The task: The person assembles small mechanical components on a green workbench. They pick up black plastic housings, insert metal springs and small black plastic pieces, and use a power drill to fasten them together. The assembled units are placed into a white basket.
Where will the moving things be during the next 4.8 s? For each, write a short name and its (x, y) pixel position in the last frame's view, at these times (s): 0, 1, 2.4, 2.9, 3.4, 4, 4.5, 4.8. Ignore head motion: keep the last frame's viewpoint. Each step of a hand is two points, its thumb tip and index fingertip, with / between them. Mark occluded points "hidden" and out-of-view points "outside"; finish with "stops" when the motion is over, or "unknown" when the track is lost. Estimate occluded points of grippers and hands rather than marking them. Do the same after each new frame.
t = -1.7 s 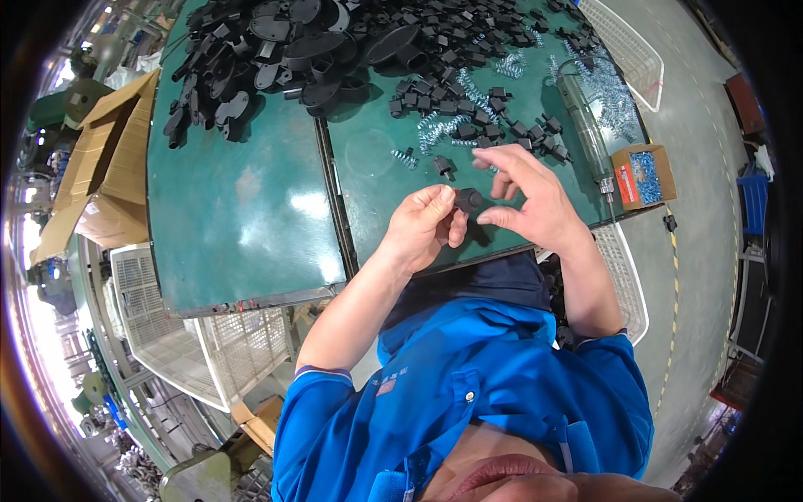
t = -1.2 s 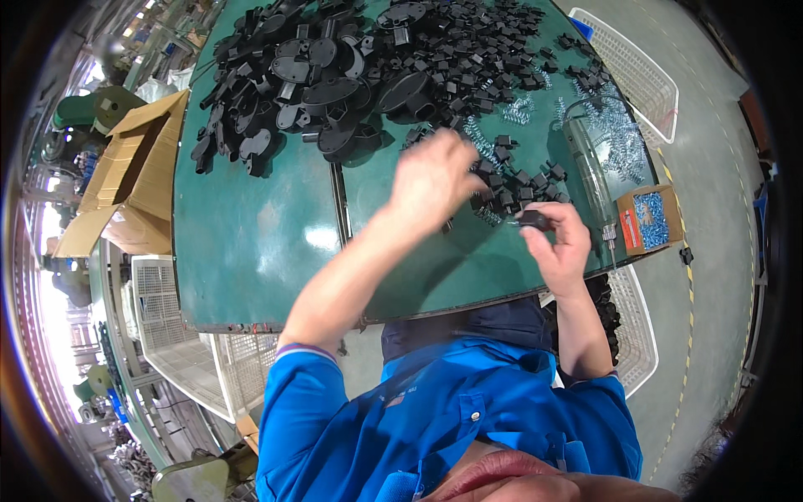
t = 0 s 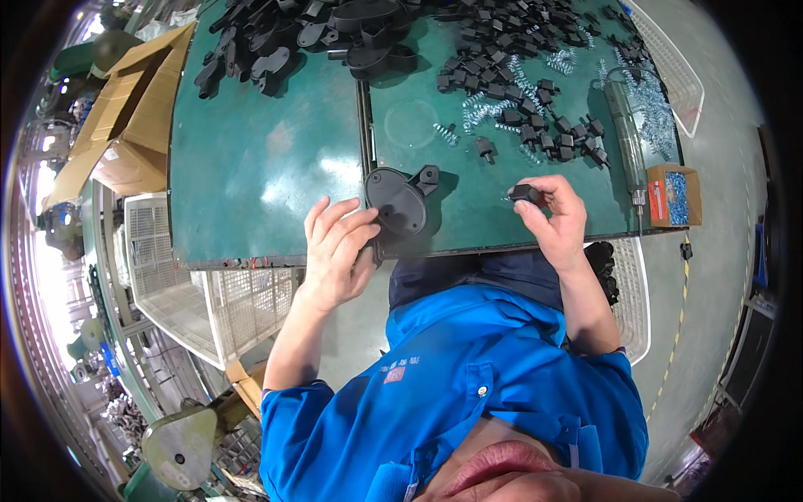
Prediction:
dark green power drill: (626, 138) (626, 138) (626, 138) (621, 127) (696, 170) (674, 183) (665, 193) (655, 188)
black oval plastic housing: (397, 203) (537, 242) (514, 201) (514, 202) (515, 207) (452, 205) stops
small black plastic block: (526, 195) (573, 204) (529, 204) (523, 203) (533, 207) (540, 209) stops
metal coil spring: (507, 196) (561, 190) hidden hidden hidden hidden hidden hidden
small blue screw: hidden hidden hidden hidden (608, 222) (558, 193) (549, 198) (544, 201)
left hand: (369, 247)/(376, 225) (523, 186)/(540, 184) (518, 216)/(526, 189) (514, 218)/(524, 190) (520, 223)/(530, 195) (527, 225)/(532, 199) stops
right hand: (517, 205)/(524, 189) (557, 210)/(583, 197) (532, 214)/(544, 207) (607, 160)/(634, 136) (647, 193)/(668, 153) (617, 195)/(659, 124) (574, 198)/(628, 127) (558, 203)/(606, 135)

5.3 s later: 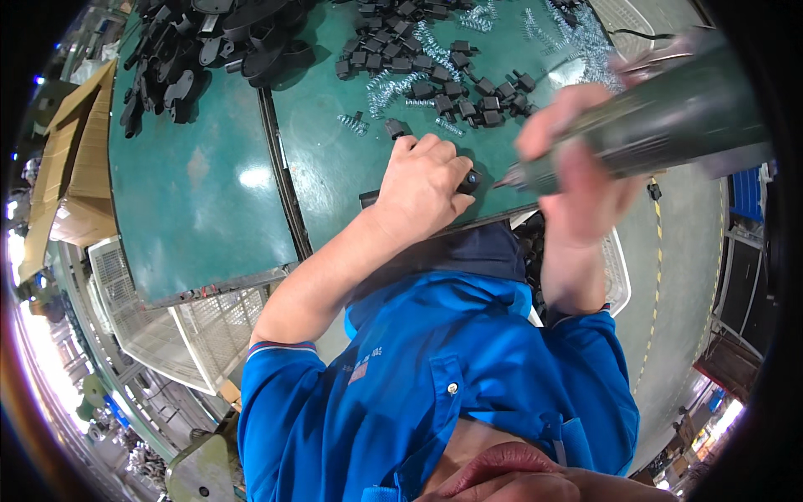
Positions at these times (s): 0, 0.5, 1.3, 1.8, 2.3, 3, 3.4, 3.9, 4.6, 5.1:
dark green power drill: (646, 125) (561, 91) (570, 98) stops
black oval plastic housing: (370, 198) (488, 237) (526, 255) (493, 251) (481, 235) (592, 275) hidden hidden hidden hidden
small black plastic block: (469, 181) (522, 193) (554, 210) (520, 199) (501, 180) hidden hidden hidden hidden hidden
left hand: (457, 199)/(463, 173) (501, 181)/(518, 191) (532, 185)/(567, 218) (494, 176)/(537, 206) (475, 170)/(515, 190) (604, 266)/(593, 248) (532, 279)/(539, 262) (433, 136)/(441, 128) (580, 155)/(584, 148) (581, 157)/(586, 150)
right hand: (551, 134)/(584, 73) (558, 121)/(584, 90) (640, 193)/(638, 162) (565, 155)/(548, 138) (530, 178)/(518, 166) (614, 96)/(623, 74) (616, 141)/(619, 137) (642, 130)/(640, 118) (590, 207)/(588, 198) (595, 198)/(601, 191)

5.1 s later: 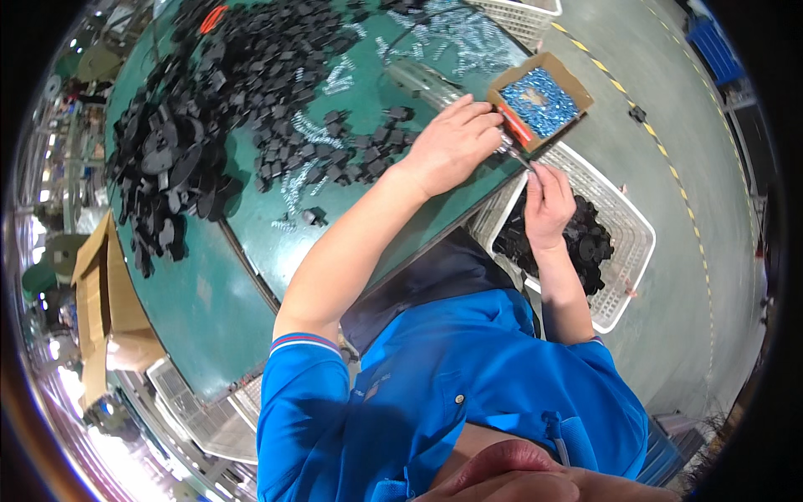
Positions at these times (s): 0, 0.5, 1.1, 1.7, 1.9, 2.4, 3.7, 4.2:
black oval plastic housing: hidden hidden hidden hidden (213, 204) (210, 200) (338, 307) (326, 307)
small black plastic block: hidden hidden (404, 215) (400, 235) (375, 244) (375, 209) (380, 231) (371, 236)
metal coil spring: hidden (377, 221) (396, 222) (381, 222) (377, 222) (363, 221) (363, 237) hidden
left hand: (488, 147)/(490, 137) (372, 229)/(365, 218) (377, 227)/(382, 219) (382, 233)/(392, 226) (356, 239)/(373, 237) (220, 202)/(214, 185) (347, 255)/(360, 229) (349, 263)/(356, 224)
right hand: (534, 174)/(535, 164) (428, 142)/(410, 133) (414, 222)/(402, 174) (405, 248)/(392, 216) (379, 254)/(368, 230) (373, 220)/(370, 201) (374, 245)/(373, 218) (382, 246)/(372, 221)

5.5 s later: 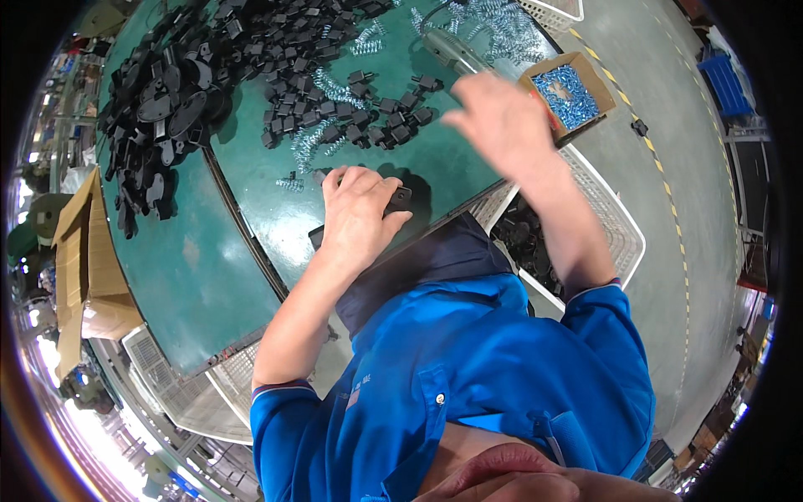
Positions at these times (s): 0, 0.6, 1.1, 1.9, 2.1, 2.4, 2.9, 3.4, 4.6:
dark green power drill: (462, 60) (505, 56) (500, 112) (466, 128) (464, 130) (448, 102) (458, 70) (468, 76) (468, 76)
black oval plastic housing: (386, 205) (381, 207) (314, 237) (314, 239) (315, 239) (314, 234) (394, 251) (450, 257) hidden
small black plastic block: (401, 197) (411, 194) (416, 193) (419, 194) (419, 194) (416, 194) (416, 185) (461, 193) hidden
left hand: (402, 215)/(396, 185) (406, 213)/(402, 183) (410, 216)/(405, 186) (417, 209)/(406, 189) (416, 209)/(406, 189) (414, 210)/(402, 191) (375, 180)/(420, 183) (432, 191)/(464, 197) (394, 201)/(394, 192)
right hand: (454, 125)/(470, 103) (465, 121)/(477, 67) (413, 163)/(466, 60) (380, 189)/(380, 121) (381, 191)/(385, 131) (372, 176)/(376, 136) (471, 108)/(479, 62) (467, 200)/(441, 178) (578, 92)/(573, 78)

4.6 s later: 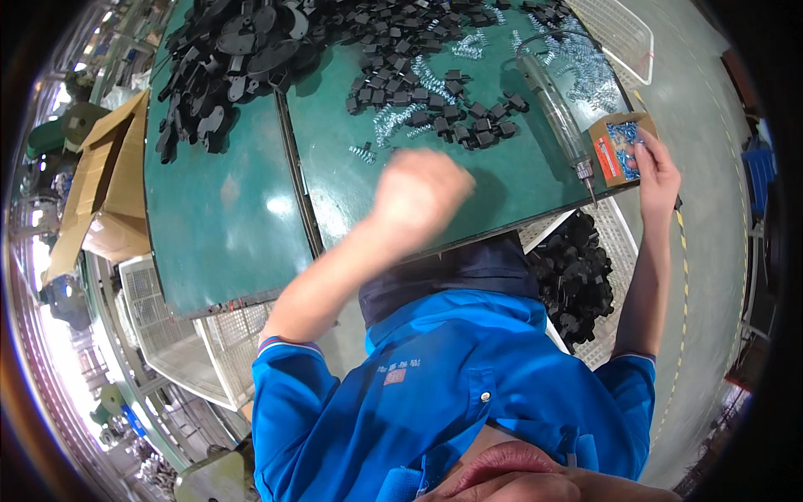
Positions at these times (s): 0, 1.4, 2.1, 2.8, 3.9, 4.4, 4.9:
small black plastic block: hidden hidden hidden (503, 165) (491, 213) (473, 225) (432, 220)
metal coil spring: hidden hidden (461, 222) (449, 177) (475, 216) hidden hidden
left hand: (459, 200)/(461, 192) (550, 161)/(560, 151) (454, 223)/(451, 212) (433, 180)/(440, 172) (465, 208)/(475, 212) (450, 211)/(467, 224) (412, 201)/(432, 222)
right hand: (636, 145)/(634, 132) (578, 207)/(584, 202) (557, 171)/(562, 159) (504, 172)/(502, 154) (478, 224)/(510, 215) (452, 260)/(486, 223) (435, 232)/(426, 200)

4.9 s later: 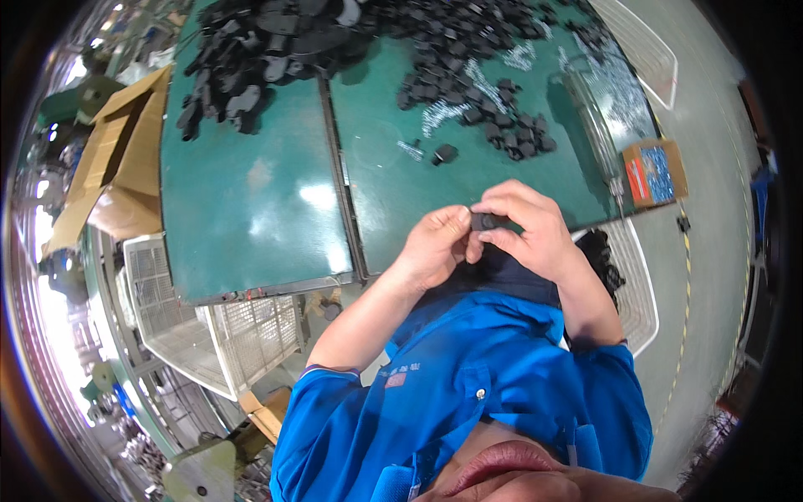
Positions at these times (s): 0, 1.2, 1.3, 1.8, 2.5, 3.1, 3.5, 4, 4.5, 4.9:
dark green power drill: (593, 125) (593, 125) (593, 125) (593, 125) (593, 125) (593, 125) (593, 121) (632, 119) (626, 181) (623, 180)
black oval plastic housing: hidden (402, 223) (467, 259) (480, 264) (489, 256) (486, 203) (495, 213) (421, 216) stops
small black plastic block: (484, 222) (538, 204) (542, 211) (505, 213) (513, 224) (500, 203) (507, 211) (513, 207) (517, 211) (518, 212)
left hand: (463, 201)/(478, 225) (391, 210)/(384, 165) (436, 217)/(452, 189) (460, 209)/(495, 205) (493, 236)/(499, 205) (499, 220)/(502, 194) (497, 227)/(505, 197) (500, 225)/(508, 195) (503, 228)/(510, 201) (504, 229)/(509, 202)
right hand: (486, 235)/(482, 202) (530, 216)/(540, 193) (528, 223)/(539, 197) (494, 221)/(508, 194) (510, 239)/(522, 216) (512, 214)/(523, 209) (582, 149)/(601, 138) (616, 144)/(625, 118) (588, 194)/(595, 151) (574, 195)/(583, 148)

